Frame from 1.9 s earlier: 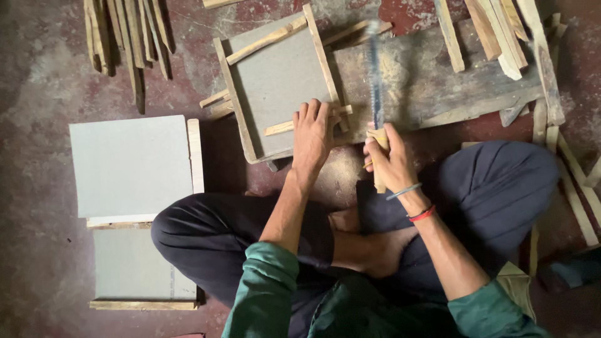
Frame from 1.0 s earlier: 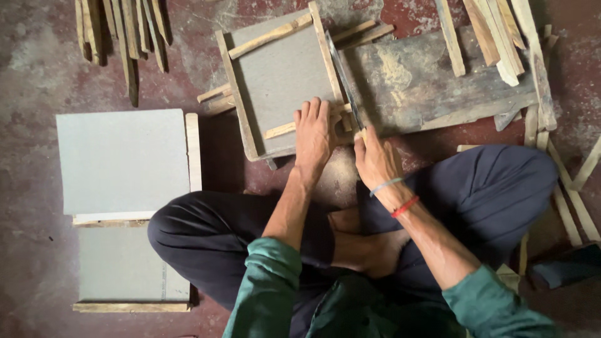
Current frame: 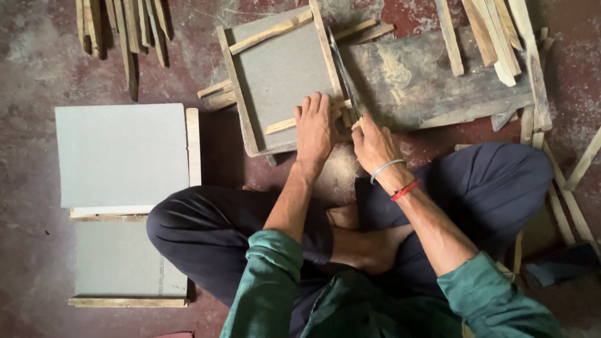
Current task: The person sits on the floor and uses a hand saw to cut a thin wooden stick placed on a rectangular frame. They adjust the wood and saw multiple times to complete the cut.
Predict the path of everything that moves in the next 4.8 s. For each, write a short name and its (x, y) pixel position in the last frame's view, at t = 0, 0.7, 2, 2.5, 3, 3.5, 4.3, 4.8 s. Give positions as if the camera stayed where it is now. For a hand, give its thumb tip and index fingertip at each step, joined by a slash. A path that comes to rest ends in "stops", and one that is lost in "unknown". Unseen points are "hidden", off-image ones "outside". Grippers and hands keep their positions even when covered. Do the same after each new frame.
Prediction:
hand saw with wooden handle: (351, 96) (348, 89) (348, 99) (351, 103) (353, 107) stops
left hand: (336, 112)/(329, 105) (335, 112)/(329, 104) (332, 110)/(327, 101) (329, 104)/(323, 92) (323, 110)/(326, 90) (326, 112)/(330, 94) (324, 118)/(328, 95) (327, 108)/(329, 88)

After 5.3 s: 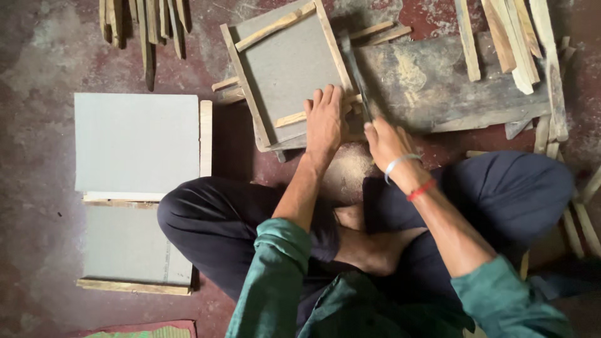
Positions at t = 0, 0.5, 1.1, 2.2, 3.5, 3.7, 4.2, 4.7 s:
hand saw with wooden handle: (363, 101) (357, 78) (361, 92) (368, 107) (364, 97) (358, 97) (363, 111) (360, 103)
short thin wooden stick: (318, 111) (316, 106) (317, 113) (319, 115) (320, 116) (318, 119) (317, 118) (320, 126)
wooden frame with grey panel: (287, 71) (285, 66) (288, 72) (292, 71) (293, 70) (290, 74) (290, 72) (297, 82)
left hand: (338, 113)/(341, 96) (340, 113)/(340, 99) (348, 113)/(343, 100) (341, 115)/(344, 92) (351, 124)/(342, 111) (350, 133)/(341, 118) (344, 130)/(342, 112) (343, 134)/(342, 109)
right hand: (366, 121)/(373, 127) (368, 117)/(372, 126) (366, 112)/(368, 113) (370, 121)/(374, 105) (366, 130)/(369, 119) (363, 138)/(368, 136) (365, 142)/(369, 145) (359, 134)/(363, 134)

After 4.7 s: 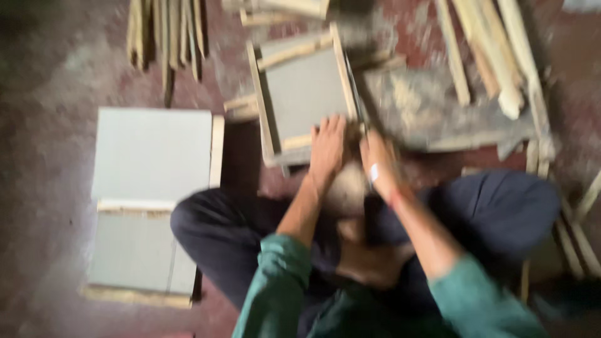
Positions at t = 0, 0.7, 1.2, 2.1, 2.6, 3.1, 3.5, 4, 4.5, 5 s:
hand saw with wooden handle: (361, 115) (368, 143) (417, 212) (400, 195) (398, 148) (371, 111) (364, 108) (367, 125) (367, 135) (364, 106)
short thin wooden stick: (323, 136) (318, 135) (317, 135) (321, 122) stops
wooden frame with grey panel: (302, 96) (297, 94) (301, 96) (304, 88) (302, 85) (300, 83) (300, 82) (301, 79) (301, 83) (301, 84)
left hand: (345, 143)/(344, 120) (340, 133)/(338, 119) (344, 130)/(342, 121) (339, 120)/(342, 111) (347, 122)/(346, 105) (350, 121)/(348, 107) (347, 118)/(342, 111) (340, 126)/(340, 110) (347, 122)/(342, 113) (345, 131)/(340, 114)
right hand: (360, 143)/(364, 144) (374, 172)/(378, 173) (403, 225)/(399, 232) (391, 214)/(387, 221) (391, 167)/(390, 176) (369, 137)/(376, 136) (367, 137)/(373, 134) (369, 148)/(373, 142) (369, 149)/(374, 140) (364, 142)/(367, 133)

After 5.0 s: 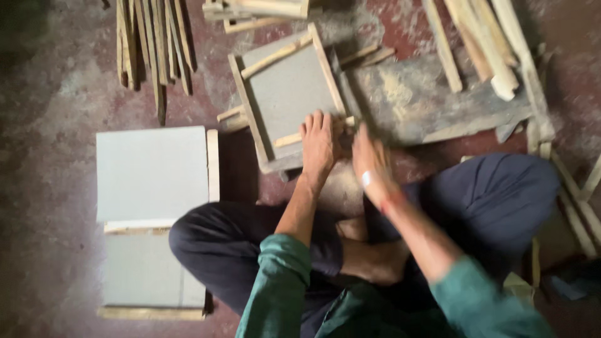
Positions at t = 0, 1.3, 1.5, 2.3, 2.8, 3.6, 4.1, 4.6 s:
hand saw with wooden handle: (355, 113) (354, 116) (362, 144) (368, 156) (356, 131) (363, 143) (387, 155) (405, 154)
right hand: (358, 148)/(361, 139) (354, 150)/(360, 137) (358, 144)/(363, 123) (360, 164)/(364, 159) (364, 164)/(367, 156) (366, 165)/(370, 155) (384, 172)/(389, 173) (385, 171)/(388, 173)

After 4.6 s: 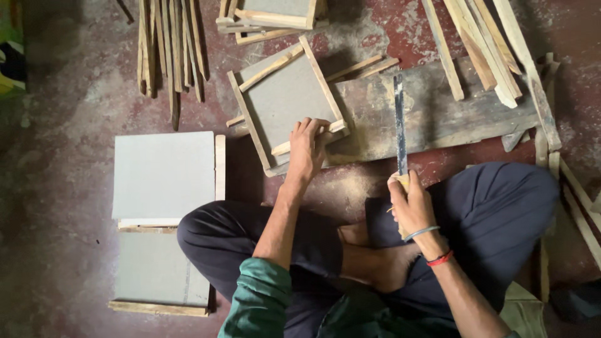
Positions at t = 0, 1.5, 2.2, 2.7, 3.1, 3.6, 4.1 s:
hand saw with wooden handle: (402, 156) (349, 130) (347, 136) (346, 133) (349, 144) (345, 147) (346, 137)
left hand: (329, 133)/(328, 125) (327, 127)/(329, 120) (318, 136)/(320, 116) (320, 136)/(320, 121) (318, 139)/(321, 118) (319, 134)/(319, 114) (318, 140)/(319, 120)
right hand: (382, 173)/(385, 175) (352, 159)/(360, 150) (346, 157)/(350, 145) (343, 164)/(349, 155) (345, 166)/(349, 158) (341, 159)/(348, 137) (353, 161)/(357, 148)

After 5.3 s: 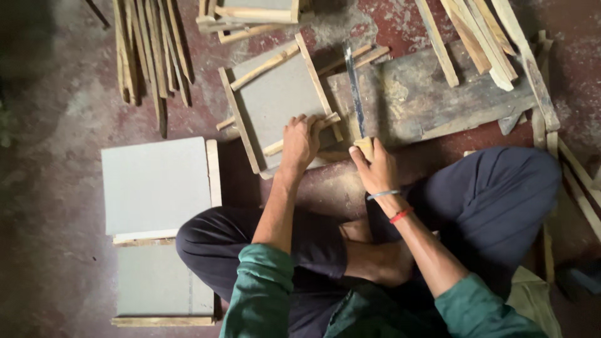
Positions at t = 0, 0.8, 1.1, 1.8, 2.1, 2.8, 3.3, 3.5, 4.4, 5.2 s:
hand saw with wooden handle: (361, 122) (350, 119) (375, 110) (369, 109) (376, 110) (378, 100) stops
short thin wooden stick: (301, 134) (303, 131) (302, 132) (318, 179) (300, 171) (292, 157) (291, 155) (294, 155) (292, 152) (290, 151)
left hand: (318, 123)/(322, 119) (321, 124)/(323, 116) (320, 129)/(322, 118) (333, 167)/(331, 161) (276, 163)/(277, 163) (268, 174)/(256, 170) (247, 160)/(242, 158) (248, 162)/(244, 160) (250, 169)/(250, 156) (247, 169)/(246, 156)
right hand: (351, 149)/(362, 146) (355, 150)/(360, 148) (365, 132)/(377, 121) (362, 145)/(363, 136) (374, 143)/(376, 123) (325, 150)/(317, 142) (322, 152)/(315, 145) (319, 153)/(317, 142) (325, 157)/(322, 144) (324, 145)/(321, 134)

